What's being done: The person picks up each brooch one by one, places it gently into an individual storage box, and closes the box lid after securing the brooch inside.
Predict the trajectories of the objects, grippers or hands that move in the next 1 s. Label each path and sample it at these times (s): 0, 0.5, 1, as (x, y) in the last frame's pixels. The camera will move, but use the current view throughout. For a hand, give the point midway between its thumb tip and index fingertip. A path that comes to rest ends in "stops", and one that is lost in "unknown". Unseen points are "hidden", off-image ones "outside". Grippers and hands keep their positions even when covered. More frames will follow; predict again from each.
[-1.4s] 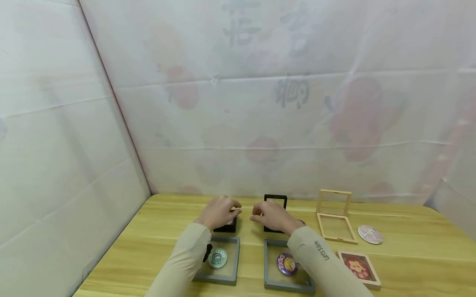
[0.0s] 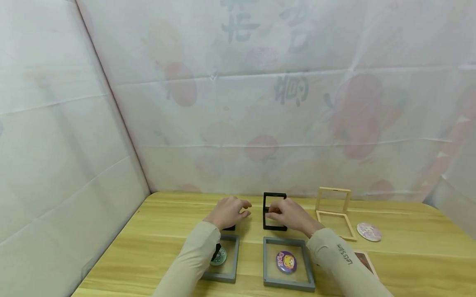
left hand: (255, 213) (261, 215) (265, 217)

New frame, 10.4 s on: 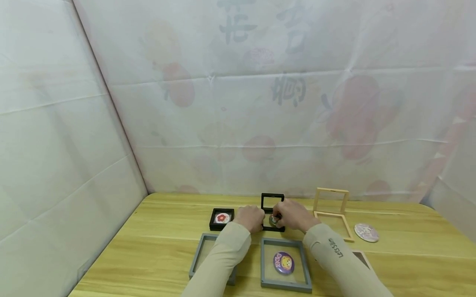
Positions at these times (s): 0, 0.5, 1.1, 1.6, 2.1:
left hand: (262, 227) (262, 228) (261, 228) (261, 228) (266, 211)

